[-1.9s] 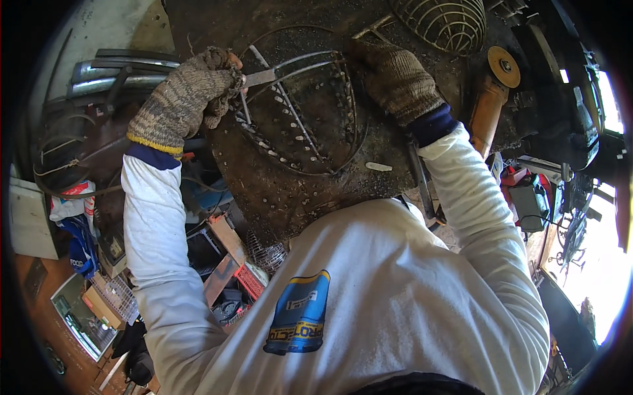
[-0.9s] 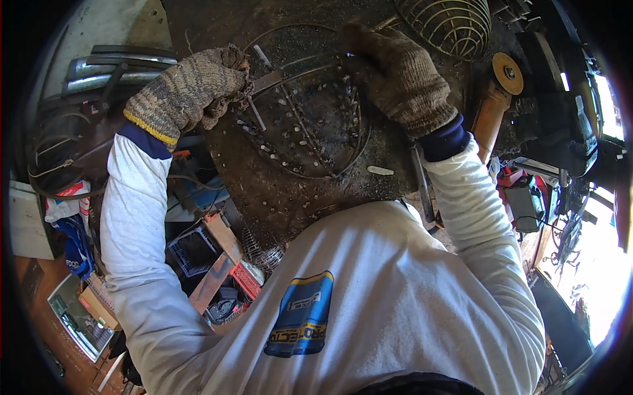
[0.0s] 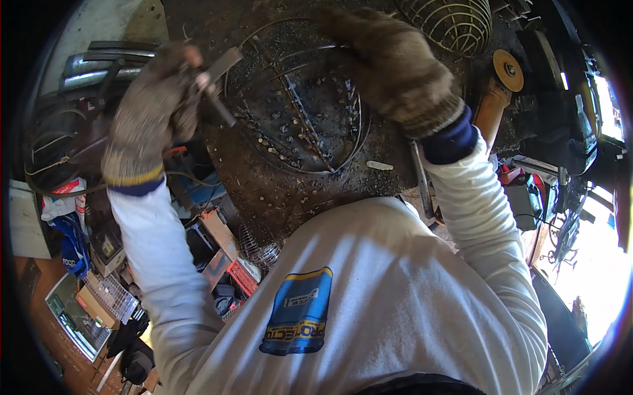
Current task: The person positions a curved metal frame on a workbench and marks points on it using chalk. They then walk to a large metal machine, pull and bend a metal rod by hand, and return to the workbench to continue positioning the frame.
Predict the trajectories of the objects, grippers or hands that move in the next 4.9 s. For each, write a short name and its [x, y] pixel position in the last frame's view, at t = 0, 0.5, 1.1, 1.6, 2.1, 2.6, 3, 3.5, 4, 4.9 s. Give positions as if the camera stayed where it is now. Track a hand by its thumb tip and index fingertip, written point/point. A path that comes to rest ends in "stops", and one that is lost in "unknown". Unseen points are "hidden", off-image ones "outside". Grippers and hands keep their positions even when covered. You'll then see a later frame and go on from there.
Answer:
small T-shaped metal tool with flat blade: [217, 73] [284, 203] [290, 194] stops
left hand: [196, 76]/[195, 66] [274, 205]/[272, 190] [256, 186]/[251, 169] [234, 128]/[225, 113] [236, 125]/[228, 113] [236, 126]/[230, 112] [233, 132]/[224, 117] [233, 137]/[226, 123] [233, 134]/[228, 122] [224, 134]/[221, 116]
right hand: [336, 52]/[323, 22] [376, 75]/[372, 36] [404, 109]/[408, 76] [347, 63]/[340, 35] [345, 69]/[334, 43] [335, 61]/[326, 40] [402, 52]/[397, 29] [368, 66]/[364, 49] [368, 63]/[366, 47] [369, 60]/[369, 45]

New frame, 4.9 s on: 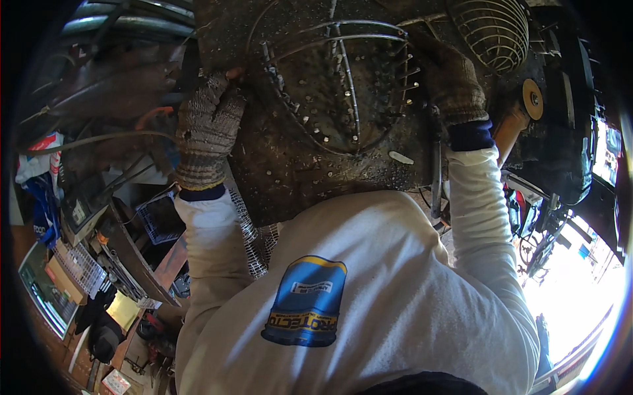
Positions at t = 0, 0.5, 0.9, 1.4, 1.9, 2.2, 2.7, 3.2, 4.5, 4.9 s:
left hand: [237, 93]/[238, 71] [236, 96]/[236, 76] [227, 92]/[226, 77] [229, 94]/[227, 78] [243, 90]/[238, 77] [245, 89]/[238, 76] [238, 90]/[235, 78] [235, 90]/[229, 77] [222, 87]/[211, 71] [220, 87]/[213, 73]
right hand: [410, 51]/[409, 36] [417, 51]/[415, 35] [441, 52]/[428, 40] [413, 48]/[408, 37] [407, 53]/[409, 36] [409, 52]/[411, 35] [404, 49]/[403, 36] [403, 49]/[403, 36] [458, 43]/[445, 28] [439, 50]/[425, 34]

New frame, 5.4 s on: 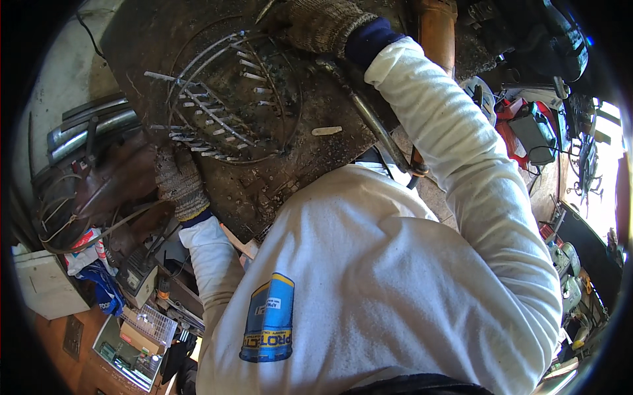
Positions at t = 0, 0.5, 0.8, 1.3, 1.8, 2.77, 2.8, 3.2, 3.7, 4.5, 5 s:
left hand: [181, 148]/[170, 140] [185, 145]/[172, 137] [186, 141]/[180, 135] [187, 149]/[182, 133] [179, 154]/[172, 139] [191, 139]/[181, 133] [191, 139]/[181, 133] [191, 138]/[180, 130] [193, 136]/[183, 131] [195, 135]/[183, 131] [188, 132]/[178, 127]
right hand: [293, 28]/[283, 24] [286, 27]/[276, 20] [276, 34]/[268, 22] [278, 32]/[273, 18] [297, 20]/[291, 7] [281, 32]/[276, 18] [280, 32]/[276, 18] [278, 32]/[277, 18] [278, 33]/[273, 19] [348, 53]/[343, 33] [313, 157]/[301, 138]

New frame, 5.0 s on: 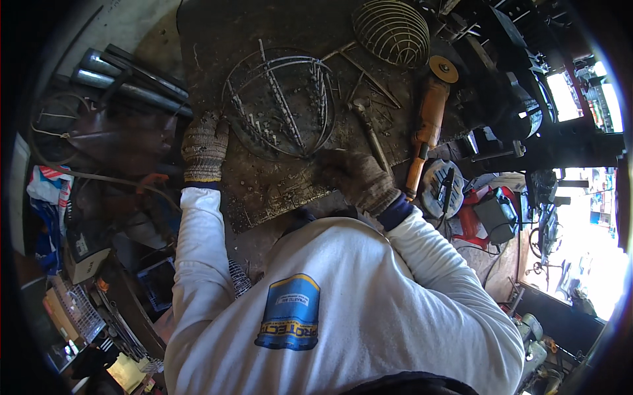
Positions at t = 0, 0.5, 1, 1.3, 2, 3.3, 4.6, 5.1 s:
left hand: [223, 120]/[215, 112] [215, 117]/[205, 108] [216, 115]/[203, 106] [214, 114]/[200, 108] [217, 114]/[205, 107] [210, 112]/[200, 105] stops
right hand: [327, 172]/[320, 155] [321, 174]/[317, 154] [318, 187]/[316, 163] [316, 195]/[312, 164] stops

